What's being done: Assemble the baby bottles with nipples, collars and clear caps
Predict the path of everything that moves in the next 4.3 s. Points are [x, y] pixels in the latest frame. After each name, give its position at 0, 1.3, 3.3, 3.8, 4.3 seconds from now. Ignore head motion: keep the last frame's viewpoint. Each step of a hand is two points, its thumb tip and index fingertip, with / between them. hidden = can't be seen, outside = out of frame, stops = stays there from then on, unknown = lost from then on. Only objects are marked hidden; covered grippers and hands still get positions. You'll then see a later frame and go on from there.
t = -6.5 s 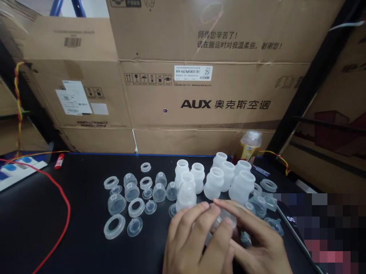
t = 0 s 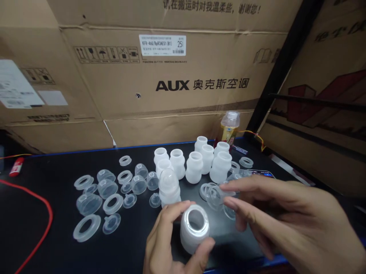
frosted baby bottle body: [194, 232] [186, 231] hidden [188, 230] [189, 232]
clear bottle nipple: [216, 196] [194, 210] hidden [194, 211] [197, 211]
left hand: [206, 234]/[186, 207] [200, 221]/[188, 202] unknown
right hand: [220, 197]/[215, 196] [190, 208]/[191, 221] [223, 189]/[222, 180] [222, 190]/[225, 183] unknown

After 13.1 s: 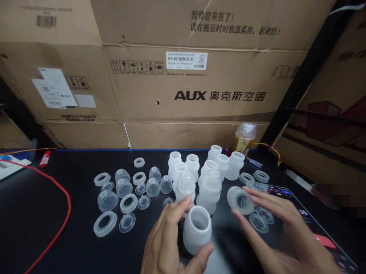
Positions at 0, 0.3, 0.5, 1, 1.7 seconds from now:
frosted baby bottle body: [197, 231] [197, 232] [196, 229] [198, 230] [193, 238]
translucent screw collar: [240, 201] [218, 210] [200, 217] [200, 218] [193, 223]
left hand: [203, 238]/[186, 201] [201, 241]/[183, 200] [197, 236]/[183, 200] [194, 235]/[186, 203] [195, 259]/[199, 226]

